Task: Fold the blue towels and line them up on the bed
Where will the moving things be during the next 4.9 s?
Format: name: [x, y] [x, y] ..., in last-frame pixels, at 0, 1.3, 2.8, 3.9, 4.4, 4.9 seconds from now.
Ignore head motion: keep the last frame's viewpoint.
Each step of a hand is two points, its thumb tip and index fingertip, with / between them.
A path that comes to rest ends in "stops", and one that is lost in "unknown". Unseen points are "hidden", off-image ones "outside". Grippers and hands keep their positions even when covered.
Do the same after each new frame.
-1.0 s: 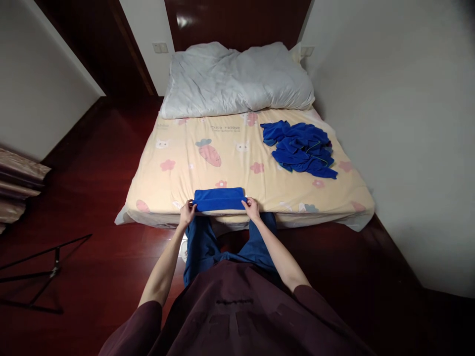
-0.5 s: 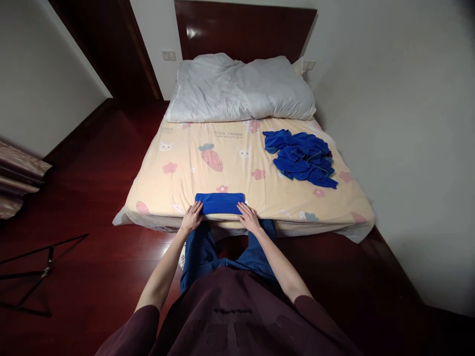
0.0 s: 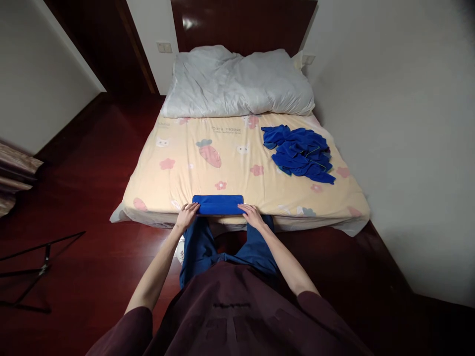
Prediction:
blue towel: [218, 205] [218, 200] [221, 197] [155, 172] [161, 179] [162, 174]
left hand: [194, 212]/[202, 204] [205, 205]/[207, 195] [209, 189]/[210, 192] [131, 163]/[128, 163] [141, 170]/[137, 172] [133, 159]/[119, 154]
right hand: [245, 212]/[236, 205] [231, 209]/[228, 198] [231, 204]/[228, 193] [137, 184]/[143, 179] [145, 188]/[148, 182] [147, 180]/[164, 165]

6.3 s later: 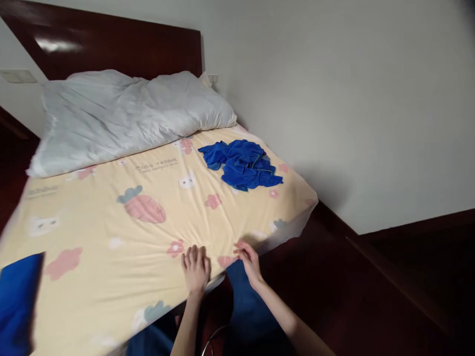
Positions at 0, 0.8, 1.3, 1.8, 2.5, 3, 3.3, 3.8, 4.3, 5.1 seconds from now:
blue towel: hidden [255, 158] [315, 80] outside outside outside outside outside outside outside
left hand: [205, 259]/[205, 247] [206, 260]/[207, 242] [207, 261]/[208, 245] [223, 273]/[223, 261] outside outside unknown
right hand: [239, 248]/[237, 245] [256, 148]/[256, 144] [375, 24]/outside unknown

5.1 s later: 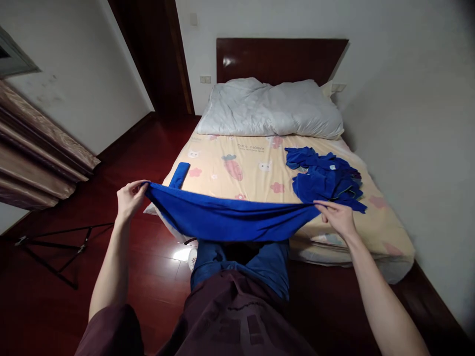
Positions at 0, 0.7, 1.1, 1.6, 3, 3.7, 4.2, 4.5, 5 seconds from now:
blue towel: [230, 219] [240, 200] [240, 213] [243, 157] [240, 201] [236, 203] [237, 194] stops
left hand: [146, 183]/[145, 181] [148, 185]/[148, 181] [172, 180]/[171, 179] [168, 149]/[168, 146] [222, 197]/[220, 188] [199, 180]/[199, 177] [203, 163]/[199, 165] [225, 176]/[223, 171] [220, 176]/[215, 171]
right hand: [312, 206]/[311, 204] [348, 211]/[348, 208] [320, 189]/[325, 190] [329, 159]/[329, 156] [289, 190]/[286, 184] [284, 188]/[283, 186] [292, 182]/[293, 182] [265, 181]/[267, 175] [278, 187]/[282, 182]

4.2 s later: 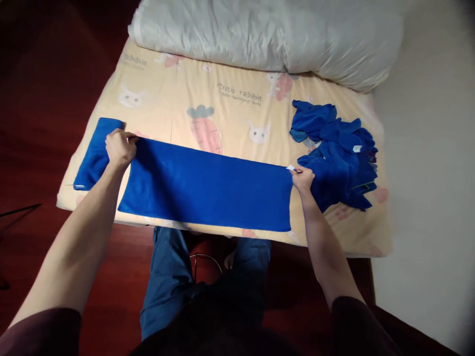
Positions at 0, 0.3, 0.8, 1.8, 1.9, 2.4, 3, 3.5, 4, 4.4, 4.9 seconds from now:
left hand: [138, 133]/[134, 135] [186, 161]/[184, 149] [178, 160]/[170, 147] [171, 211]/[162, 194] [160, 210]/[148, 194] [149, 212]/[128, 200] [202, 280]/[205, 272] [211, 246]/[214, 240] [211, 232]/[215, 223] [209, 228]/[212, 220] [213, 226]/[214, 223]
right hand: [291, 170]/[293, 169] [254, 171]/[257, 160] [270, 177]/[276, 168] [264, 213]/[270, 201] [280, 217]/[286, 207] [286, 221]/[290, 210] [282, 236]/[292, 223] [239, 289]/[233, 286] [238, 288]/[231, 286] [236, 269]/[229, 269] [225, 162]/[221, 159]

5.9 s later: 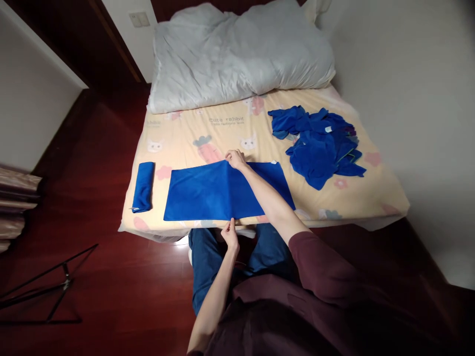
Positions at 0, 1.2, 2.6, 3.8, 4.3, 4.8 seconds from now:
blue towel: [228, 190] [209, 182] [238, 260] [225, 189] [226, 192] [227, 199]
left hand: [233, 219]/[235, 227] [113, 148]/[111, 141] [170, 234]/[171, 230] [203, 219]/[203, 222] [200, 223]/[200, 224] [199, 232]/[199, 232]
right hand: [227, 159]/[225, 159] [282, 129]/[284, 124] [309, 221]/[306, 207] [254, 208]/[258, 208] [259, 212]/[259, 212] [263, 223]/[264, 223]

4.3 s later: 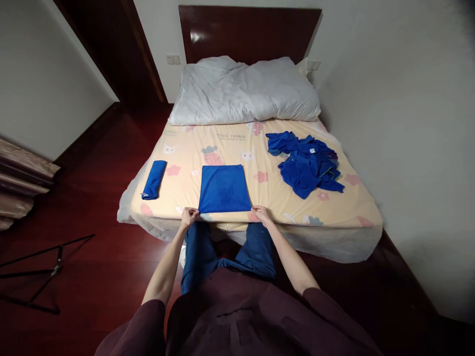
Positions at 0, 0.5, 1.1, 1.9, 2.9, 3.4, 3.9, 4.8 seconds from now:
left hand: [199, 211]/[199, 213] [197, 218]/[197, 219] [204, 197]/[197, 203] [204, 171]/[203, 174] [205, 172]/[203, 172] [205, 166]/[205, 166] [213, 168]/[214, 161] [219, 174]/[215, 166]
right hand: [250, 209]/[251, 209] [253, 218]/[254, 218] [244, 196]/[254, 199] [240, 167]/[244, 174] [241, 170]/[242, 170] [242, 166]/[242, 166] [237, 164]/[238, 159] [231, 171]/[236, 164]

